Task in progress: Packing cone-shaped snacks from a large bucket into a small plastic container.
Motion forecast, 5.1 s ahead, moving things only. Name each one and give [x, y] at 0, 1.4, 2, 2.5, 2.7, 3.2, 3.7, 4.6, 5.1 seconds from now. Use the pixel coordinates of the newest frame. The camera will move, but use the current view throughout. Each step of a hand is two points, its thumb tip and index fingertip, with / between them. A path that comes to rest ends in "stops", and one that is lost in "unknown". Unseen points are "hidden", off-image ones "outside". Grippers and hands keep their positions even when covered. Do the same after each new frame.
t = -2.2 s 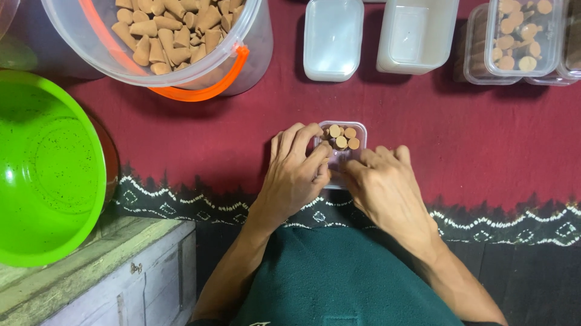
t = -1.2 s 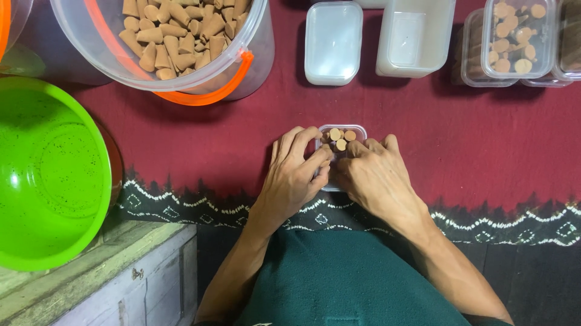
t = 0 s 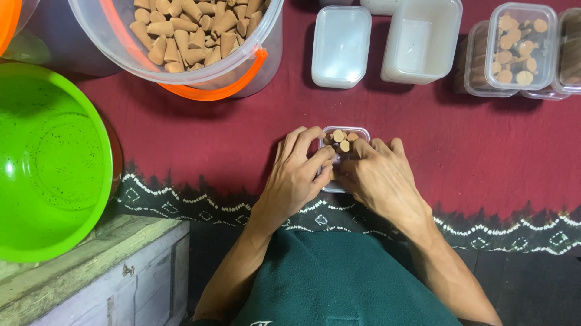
left hand: [328, 163]/[333, 154] [329, 163]/[333, 154] [329, 162]/[333, 154] [329, 164]/[333, 151] [329, 165]/[333, 151] [329, 172]/[325, 160] outside [191, 35]/[190, 16] [172, 4]/outside
right hand: [351, 183]/[354, 181] [345, 172]/[352, 167] [345, 170]/[346, 163] [347, 166]/[342, 153] [349, 165]/[344, 154] [359, 154]/[363, 142] outside [243, 12]/outside [245, 10]/outside

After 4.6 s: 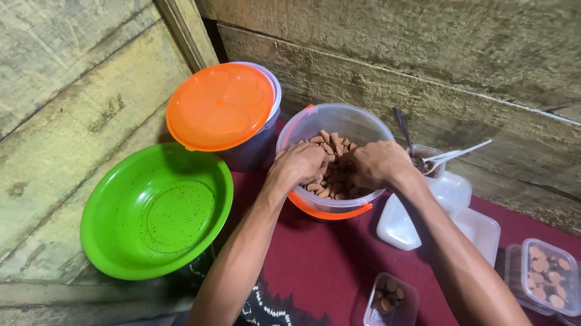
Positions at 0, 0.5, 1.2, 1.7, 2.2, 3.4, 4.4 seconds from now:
left hand: [317, 178]/[319, 168] [317, 161]/[322, 157] [316, 167]/[326, 154] [319, 168]/[331, 162] [320, 171]/[329, 169] [326, 167]/[329, 165] [324, 160]/[329, 159]
right hand: [357, 180]/[367, 172] [356, 179]/[365, 172] [350, 160]/[349, 155] [348, 170]/[346, 166] [344, 176]/[346, 165] [347, 148]/[347, 143] [348, 168]/[346, 163]

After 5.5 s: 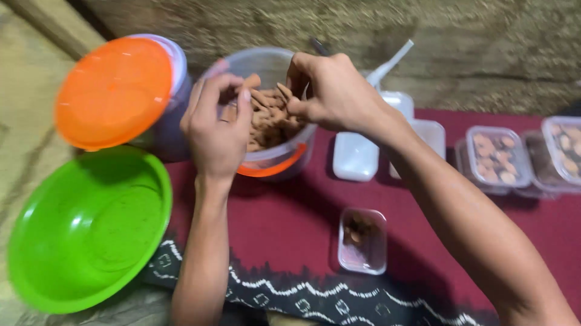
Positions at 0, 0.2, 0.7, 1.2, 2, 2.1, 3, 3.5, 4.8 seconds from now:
small clear plastic container: [362, 241] [362, 241] [362, 241] [374, 232] [371, 213] stops
brown cone snack: [251, 82] [339, 183] [346, 210] [354, 210] [368, 197] [369, 197] [366, 200] [368, 199] hidden
brown cone snack: [286, 93] [352, 159] [398, 228] [399, 217] [394, 201] [392, 201] [380, 212] [383, 212] hidden
left hand: [239, 90]/[239, 86] [329, 186]/[335, 184] [338, 214]/[337, 206] [349, 214]/[347, 206] [364, 201]/[366, 194] [365, 199]/[369, 192] [363, 199]/[363, 197] [364, 197]/[364, 197] [361, 206]/[365, 206]
right hand: [299, 106]/[296, 93] [352, 167]/[347, 160] [396, 236]/[396, 219] [398, 226]/[396, 212] [396, 207]/[396, 199] [392, 209]/[392, 197] [385, 218]/[387, 209] [386, 220]/[396, 215] [366, 219]/[376, 210]

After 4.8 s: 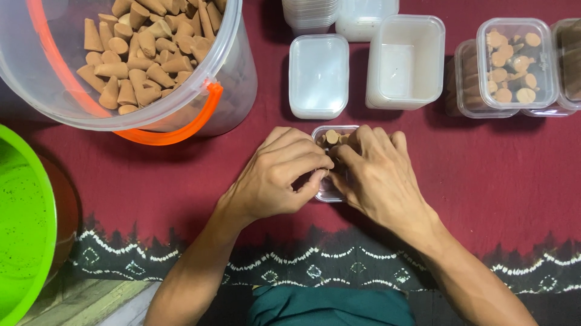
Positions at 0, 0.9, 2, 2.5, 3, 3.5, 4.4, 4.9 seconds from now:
brown cone snack: hidden hidden [321, 166] [323, 164] [313, 146] [312, 152] [316, 160] [316, 161]
left hand: [323, 166]/[329, 165] [316, 165]/[323, 166] [313, 161]/[317, 164] [312, 160]/[321, 163] [301, 141]/[304, 143] [301, 146]/[307, 149] [309, 153]/[306, 157] [309, 153]/[307, 159]
right hand: [334, 172]/[347, 159] [338, 174]/[344, 158] [338, 174]/[338, 156] [336, 171]/[338, 158] [327, 172]/[334, 162] [325, 172]/[331, 164] [323, 169]/[334, 156] [320, 172]/[329, 153]

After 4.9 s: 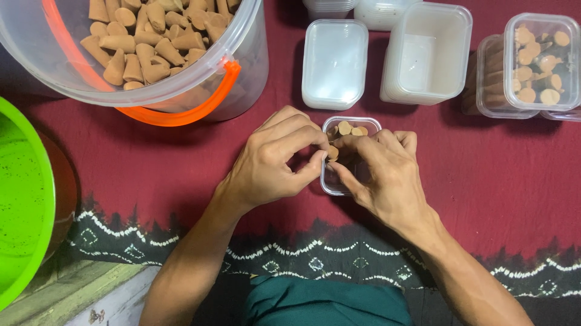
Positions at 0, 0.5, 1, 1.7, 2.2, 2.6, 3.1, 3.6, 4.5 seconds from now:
brown cone snack: hidden hidden hidden hidden [376, 150] [364, 157] [350, 159] stops
left hand: [324, 145]/[323, 151] [324, 154]/[328, 144] [323, 155]/[323, 150] [324, 163]/[320, 161] [324, 163]/[329, 156] [324, 162]/[326, 158] [324, 163]/[327, 156] [323, 164]/[323, 157] [336, 150]/[334, 149]
right hand: [332, 165]/[342, 146] [335, 160]/[344, 146] [336, 165]/[345, 153] [337, 165]/[348, 151] [375, 157]/[389, 142] [365, 166]/[383, 154] [355, 172]/[363, 151] [343, 168]/[346, 149] [347, 167]/[348, 145]

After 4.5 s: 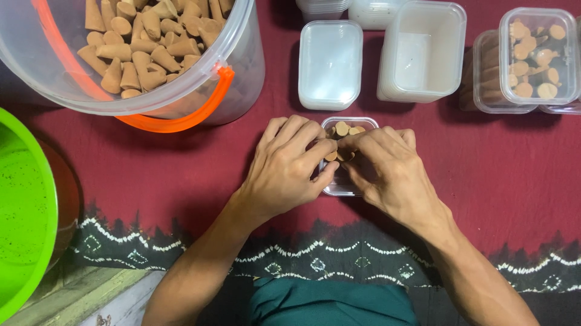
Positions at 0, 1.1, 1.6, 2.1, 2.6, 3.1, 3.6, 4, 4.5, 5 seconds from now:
brown cone snack: [331, 156] [342, 148] [341, 149] [340, 150] [339, 150] [340, 150] [341, 149] stops
brown cone snack: hidden hidden [377, 157] [372, 155] [370, 155] [368, 156] [367, 162] [348, 172] stops
right hand: [345, 167]/[346, 145] [364, 162]/[384, 154] [388, 157]/[385, 147] [373, 164]/[387, 160] [378, 168]/[384, 153] [368, 165]/[372, 147] [368, 171]/[373, 155] [345, 179]/[359, 170] [351, 174]/[365, 172] [349, 172]/[363, 168]

